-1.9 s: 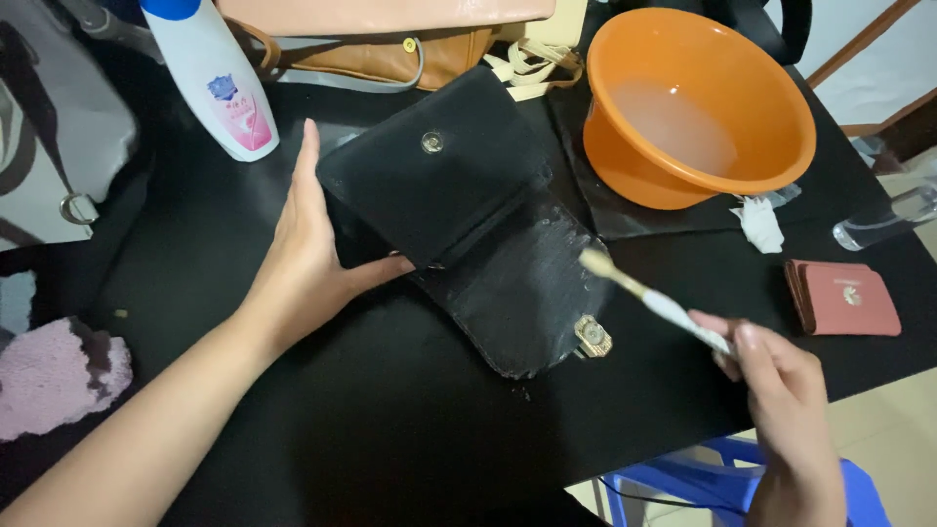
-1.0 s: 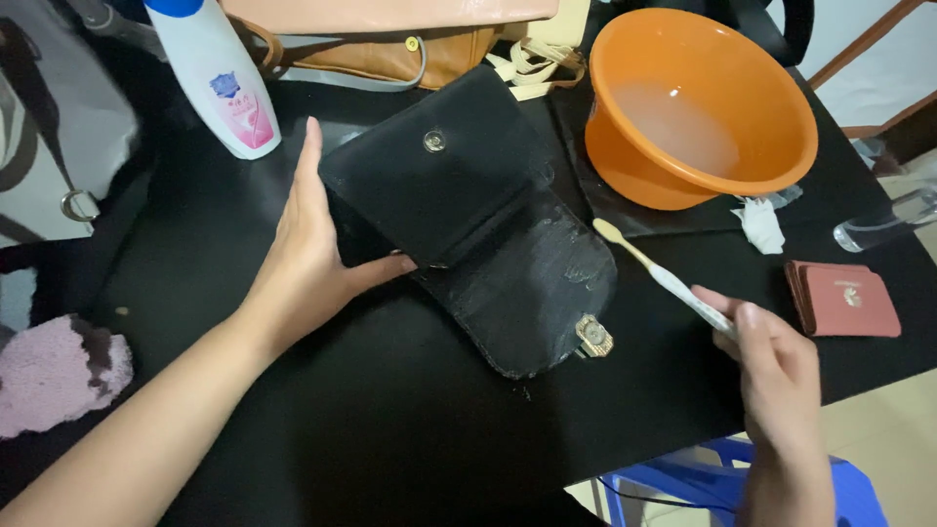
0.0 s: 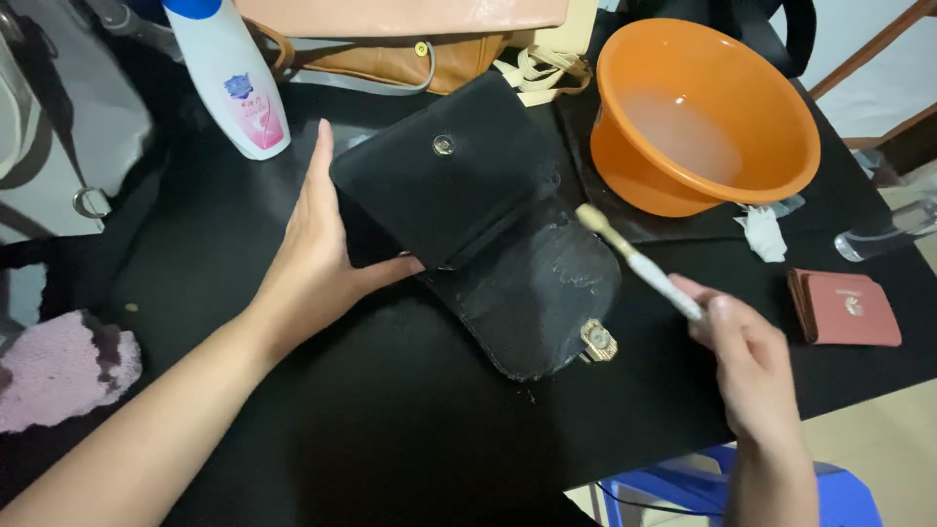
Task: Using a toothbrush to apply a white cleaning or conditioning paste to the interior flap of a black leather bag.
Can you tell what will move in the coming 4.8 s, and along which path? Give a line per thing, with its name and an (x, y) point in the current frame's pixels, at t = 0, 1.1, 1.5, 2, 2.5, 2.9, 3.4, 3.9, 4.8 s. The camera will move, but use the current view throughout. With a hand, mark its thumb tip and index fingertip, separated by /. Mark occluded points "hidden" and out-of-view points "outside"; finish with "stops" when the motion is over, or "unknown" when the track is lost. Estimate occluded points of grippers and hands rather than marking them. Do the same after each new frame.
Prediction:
cream and white toothbrush: (659, 280) (614, 301) (628, 307) (624, 368) (656, 377) (669, 385) (664, 361) (600, 426) (640, 425)
right hand: (714, 299)/(672, 294) (659, 332)/(633, 307) (680, 343)/(654, 319) (678, 388)/(642, 362) (717, 391)/(677, 385) (729, 401)/(694, 404) (725, 388)/(692, 362) (654, 431)/(612, 410) (702, 442)/(660, 415)

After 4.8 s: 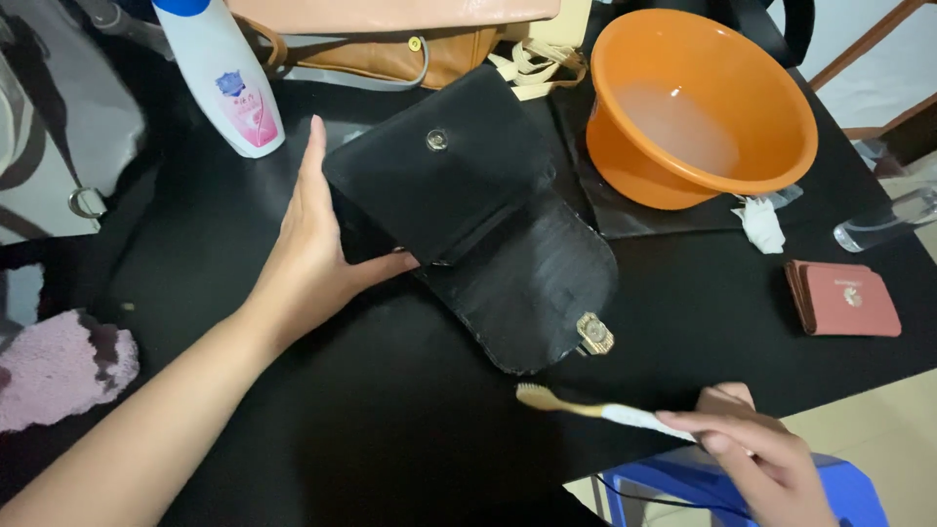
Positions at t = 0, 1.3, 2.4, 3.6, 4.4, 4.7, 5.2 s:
cream and white toothbrush: (638, 419) (676, 342) (692, 221) (706, 267) (684, 258) (706, 279) (648, 305)
left hand: (418, 265)/(313, 120) (417, 262)/(310, 118) (385, 215)/(293, 114) (419, 269)/(332, 117) stops
right hand: (701, 435)/(659, 408) (755, 325)/(736, 304) (721, 178)/(737, 206) (703, 259)/(727, 261) (674, 251)/(709, 258) (695, 272)/(739, 280) (637, 307)/(668, 314)

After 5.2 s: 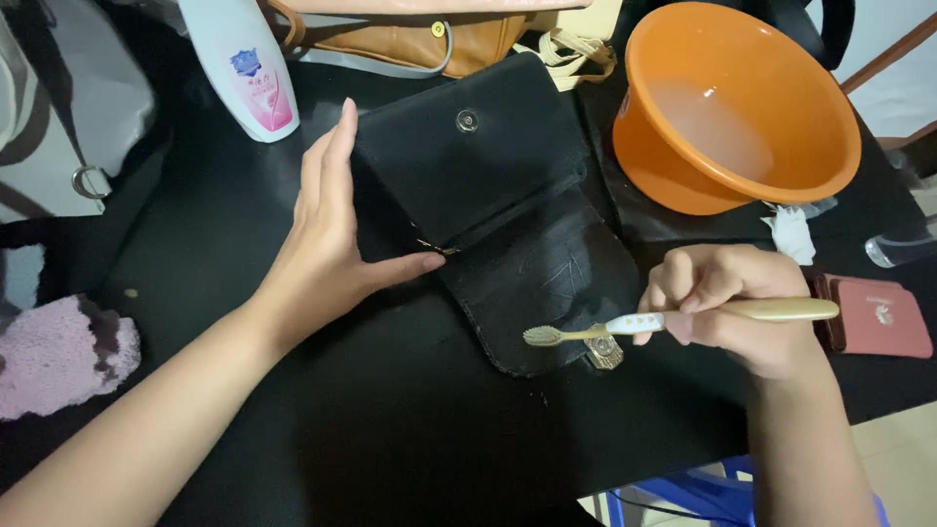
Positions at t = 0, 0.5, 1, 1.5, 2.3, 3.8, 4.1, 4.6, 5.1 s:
cream and white toothbrush: (678, 319) (674, 303) (730, 309) (722, 285) (681, 302) (720, 290) (708, 273) (687, 293) (688, 309)
right hand: (666, 320)/(699, 329) (659, 306)/(711, 314) (712, 305)/(780, 306) (703, 274)/(763, 289) (664, 296)/(718, 315) (704, 284)/(721, 299) (694, 266)/(731, 287) (677, 292)/(697, 305) (674, 308)/(699, 321)

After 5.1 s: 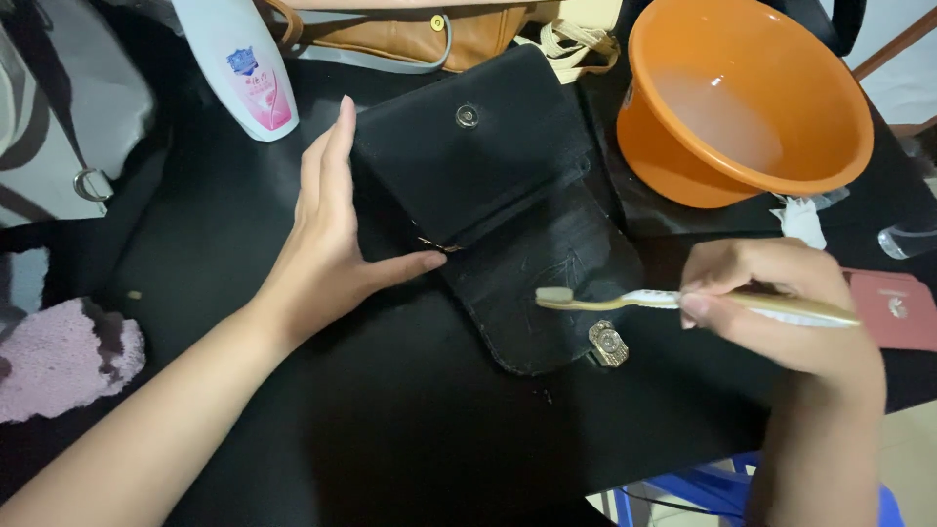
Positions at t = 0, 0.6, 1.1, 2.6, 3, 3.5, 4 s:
cream and white toothbrush: (694, 302) (719, 268) (689, 286) (683, 295) (728, 302) (732, 289) (677, 299)
right hand: (679, 301)/(705, 314) (708, 257)/(727, 279) (682, 285)/(692, 295) (676, 292)/(688, 303) (714, 298)/(729, 318) (718, 283)/(731, 298) (666, 300)/(681, 310)

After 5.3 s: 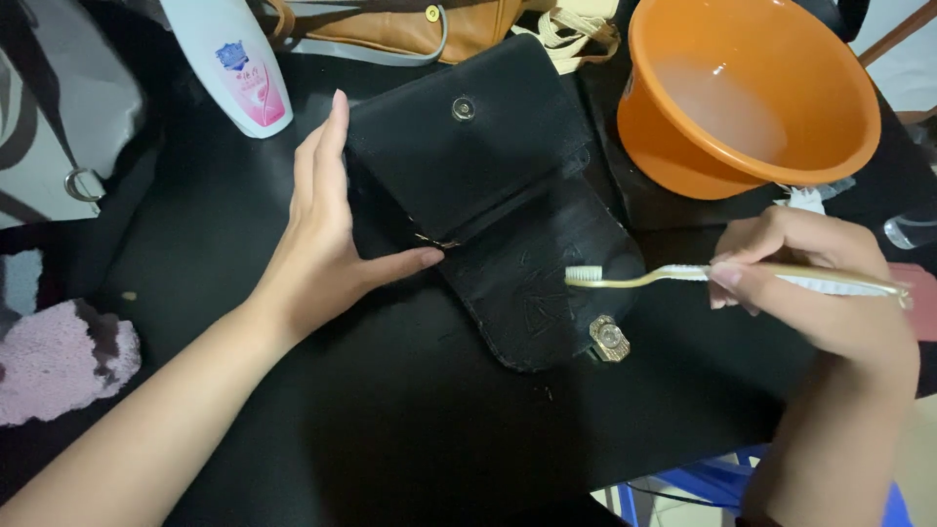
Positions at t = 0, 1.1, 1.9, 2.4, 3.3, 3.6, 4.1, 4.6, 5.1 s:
cream and white toothbrush: (732, 275) (723, 281) (712, 257) (713, 259) (723, 274) (738, 260) (753, 280) (731, 284) (746, 265)
right hand: (713, 270)/(724, 283) (706, 278)/(722, 294) (698, 254)/(718, 269) (699, 256)/(712, 271) (705, 270)/(718, 285) (718, 253)/(731, 271) (730, 271)/(754, 292) (707, 281)/(726, 298) (727, 254)/(750, 278)

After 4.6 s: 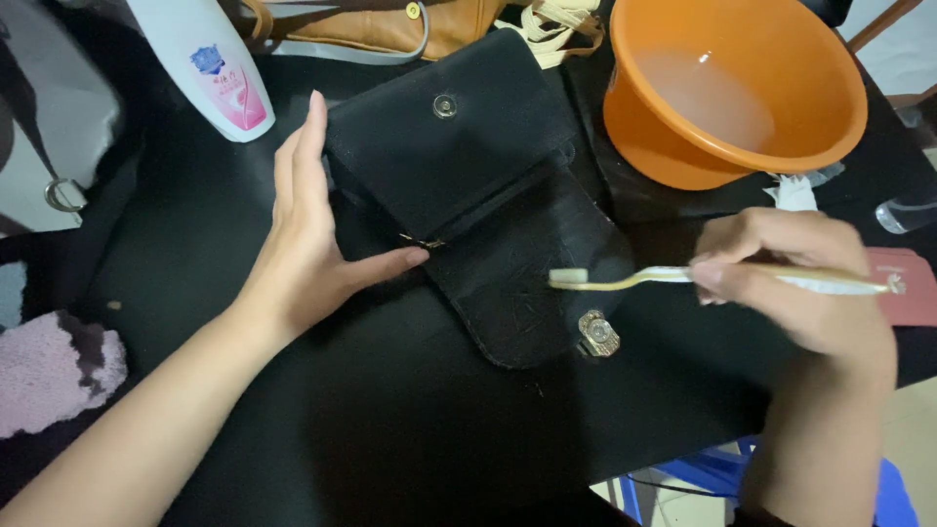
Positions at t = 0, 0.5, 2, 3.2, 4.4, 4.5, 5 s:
cream and white toothbrush: (717, 275) (733, 256) (724, 257) (708, 293) (714, 284) (727, 242) (751, 200)
right hand: (693, 273)/(713, 289) (713, 245)/(736, 268) (702, 245)/(720, 270) (682, 286)/(708, 304) (691, 277)/(717, 297) (706, 228)/(733, 260) (757, 183)/(777, 194)

